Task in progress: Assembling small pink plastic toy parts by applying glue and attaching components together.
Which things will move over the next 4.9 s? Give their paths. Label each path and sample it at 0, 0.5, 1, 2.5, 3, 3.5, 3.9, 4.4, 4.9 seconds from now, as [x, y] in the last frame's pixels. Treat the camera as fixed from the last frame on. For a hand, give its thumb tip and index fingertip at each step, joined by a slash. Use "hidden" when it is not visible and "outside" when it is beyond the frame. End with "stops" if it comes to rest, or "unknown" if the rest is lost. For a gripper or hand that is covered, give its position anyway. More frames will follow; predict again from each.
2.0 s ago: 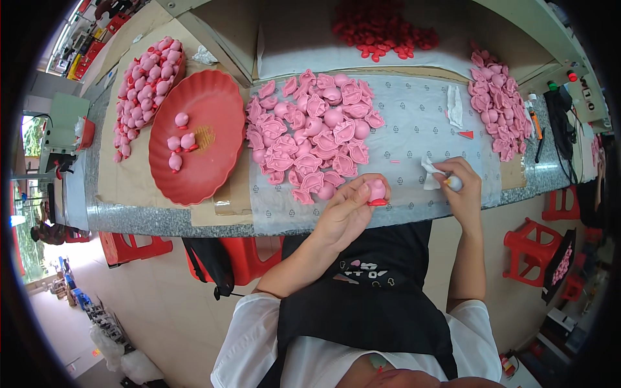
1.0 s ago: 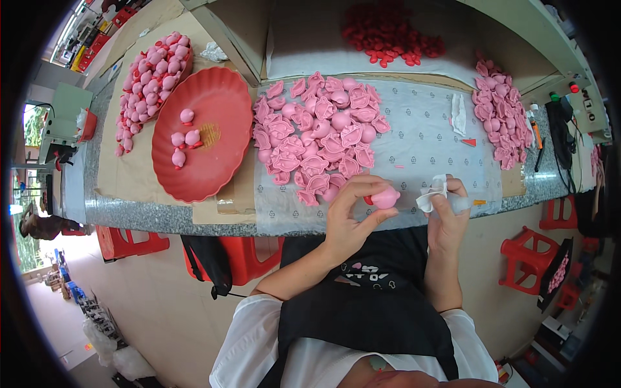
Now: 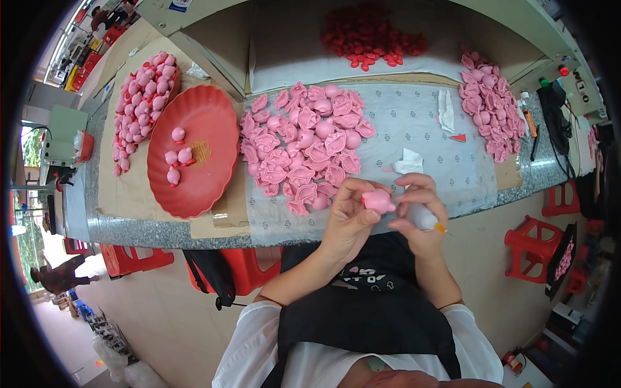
glue bottle with orange nozzle: [423, 218] [426, 214] [422, 216] [418, 209] [406, 195] [413, 211] [418, 208] [417, 225] [407, 226]
round pink toy with red feet: [377, 201] [385, 218] [381, 220] [378, 203] [376, 204] [382, 203] [384, 211] [385, 208] [381, 198]
left hand: [378, 217]/[370, 189] [378, 231]/[376, 216] [370, 231]/[369, 218] [377, 212]/[376, 183] [378, 214]/[384, 186] [364, 189]/[383, 192] [368, 193]/[398, 208] [372, 190]/[393, 193] [372, 203]/[382, 184]
right hand: [391, 213]/[405, 193] [400, 224]/[403, 214] [398, 227]/[399, 218] [388, 215]/[396, 194] [384, 203]/[386, 194] [382, 216]/[388, 189] [393, 220]/[387, 202] [387, 215]/[395, 196] [382, 214]/[399, 206]

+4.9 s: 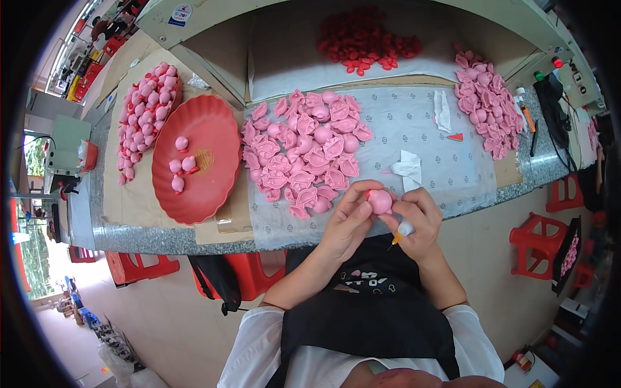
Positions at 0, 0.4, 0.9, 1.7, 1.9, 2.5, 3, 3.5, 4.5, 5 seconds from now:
glue bottle with orange nozzle: [406, 228] [416, 229] [389, 230] [411, 142] [386, 79] [416, 136] [421, 138] [433, 178] [416, 207] [414, 207]
round pink toy with red feet: [379, 202] [386, 211] [362, 203] [205, 181] [187, 172] [185, 195] stops
red plastic toy feet: hidden hidden hidden hidden hidden [402, 126] [409, 131] [404, 171] [391, 192] [393, 202]
pink toy half shell: hidden hidden hidden hidden hidden hidden hidden [321, 134] [379, 193] hidden
left hand: [369, 207]/[378, 187] [383, 217]/[387, 197] [359, 211]/[363, 185] [216, 172]/[211, 160] [194, 167]/[185, 157] [255, 114]/[254, 113] [263, 106]/[263, 96] [320, 138]/[320, 129] [377, 199]/[373, 190] [386, 196]/[382, 191]
right hand: [380, 217]/[396, 209] [386, 226]/[399, 211] [365, 214]/[366, 196] [387, 143]/[384, 121] [383, 85]/[372, 67] [416, 138]/[414, 125] [418, 143]/[411, 126] [402, 180]/[403, 161] [386, 202]/[393, 182] [386, 211]/[388, 195]

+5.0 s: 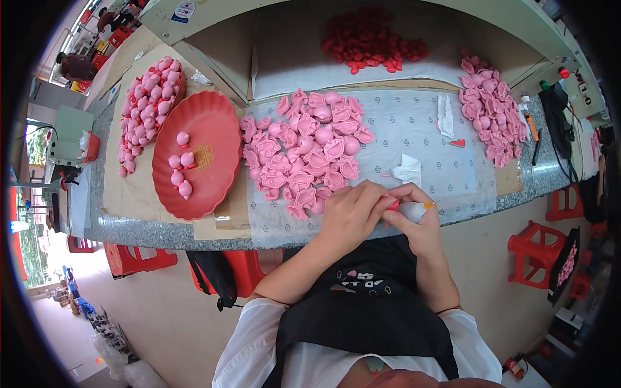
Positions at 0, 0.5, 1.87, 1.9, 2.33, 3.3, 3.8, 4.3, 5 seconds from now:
glue bottle with orange nozzle: [413, 210] [415, 215] [472, 213] [469, 217] [431, 247] [425, 251] [428, 250] [422, 247] [422, 246]
red plastic toy feet: [393, 205] [390, 210] [379, 218] stops
left hand: [386, 199]/[382, 193] [387, 197]/[383, 197] [363, 208]/[387, 186] stops
right hand: [385, 214]/[388, 197] [383, 217]/[391, 207] [474, 225]/[485, 197] [471, 228]/[483, 200] [408, 262]/[445, 241] [401, 263]/[438, 243] [401, 262]/[440, 242] [396, 259]/[433, 241] [394, 257]/[431, 241]

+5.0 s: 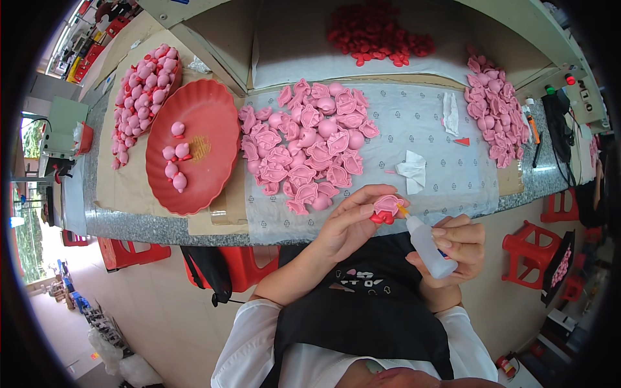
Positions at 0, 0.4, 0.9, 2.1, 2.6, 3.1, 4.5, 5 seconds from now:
glue bottle with orange nozzle: [430, 247] [436, 248] [443, 248] [434, 253] [441, 253] [442, 252] [429, 265] [425, 264]
right hand: [400, 257]/[440, 243] [406, 259]/[447, 243] [415, 256]/[456, 241] [405, 263]/[445, 247] [414, 264]/[453, 245] [413, 263]/[454, 246] [402, 278]/[444, 260] [395, 279]/[437, 259]

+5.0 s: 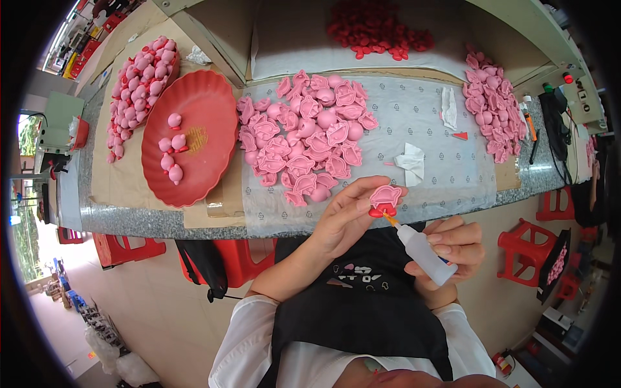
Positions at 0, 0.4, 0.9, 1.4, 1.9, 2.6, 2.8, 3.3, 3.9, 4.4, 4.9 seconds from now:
glue bottle with orange nozzle: [426, 254] [426, 255] [424, 249] [440, 248] [490, 129] [465, 165] [464, 170] [439, 210] [436, 211] [423, 199] [417, 203]
red plastic toy feet: [382, 210] [382, 211] [383, 213] [379, 210] [358, 189] [371, 186] [376, 191] [390, 206] [393, 221] [399, 220] [396, 228]
pink toy half shell: [386, 196] [387, 197] [387, 199] [383, 195] [358, 174] [373, 171] [378, 177] [395, 192] [396, 206] [393, 205] [389, 214]
pink toy half shell: hidden hidden hidden hidden hidden [448, 155] [446, 158] [402, 198] [404, 208] [403, 205] [396, 213]
right hand: [396, 270]/[439, 249] [398, 271]/[440, 251] [395, 263]/[438, 247] [420, 261]/[458, 238] [481, 127]/[490, 116] [451, 164]/[455, 152] [447, 171]/[451, 155] [404, 214]/[410, 185] [405, 222]/[404, 189] [411, 212]/[393, 197] [409, 220]/[383, 209]

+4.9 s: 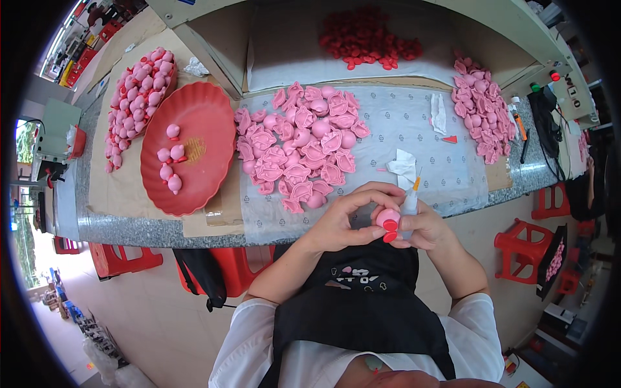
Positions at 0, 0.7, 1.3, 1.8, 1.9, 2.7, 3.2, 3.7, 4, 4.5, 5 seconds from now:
glue bottle with orange nozzle: [409, 206] [416, 234] [411, 226] [407, 220] [410, 223] [420, 221] [424, 184] [405, 197] [411, 204] [440, 191] [414, 212]
crumpled white tissue: [403, 168] [403, 168] [403, 168] [403, 168] [403, 168] [403, 168] [402, 169] [368, 195] [378, 204] [409, 168] [412, 164]
red plastic toy feet: [390, 231] [373, 219] hidden hidden hidden [368, 209] [368, 209] [374, 213] [377, 216] [352, 203] hidden
pink toy half shell: [383, 217] [387, 215] [378, 213] [372, 205] [371, 207] [379, 213] [360, 197] [363, 198] [365, 200] [368, 201] [372, 205]
pink toy half shell: [390, 216] [388, 220] [378, 218] [373, 210] [372, 212] [379, 218] [366, 196] [367, 200] [367, 202] [368, 205] [372, 209]
left hand: [382, 231]/[395, 208] [387, 233]/[387, 212] [368, 220]/[365, 209] [358, 211]/[359, 204] [355, 212]/[356, 204] [367, 223]/[368, 203] [359, 200]/[372, 187] [360, 191]/[375, 180] [366, 205]/[378, 190] [378, 216]/[369, 193] [384, 222]/[375, 197]
right hand: [402, 222]/[377, 213] [384, 228]/[396, 208] [370, 232]/[384, 209] [369, 228]/[382, 206] [370, 226]/[380, 209] [387, 228]/[395, 217] [419, 180]/[411, 164] [380, 199]/[380, 182] [381, 204]/[385, 197] [415, 184]/[425, 166] [383, 215]/[386, 204]

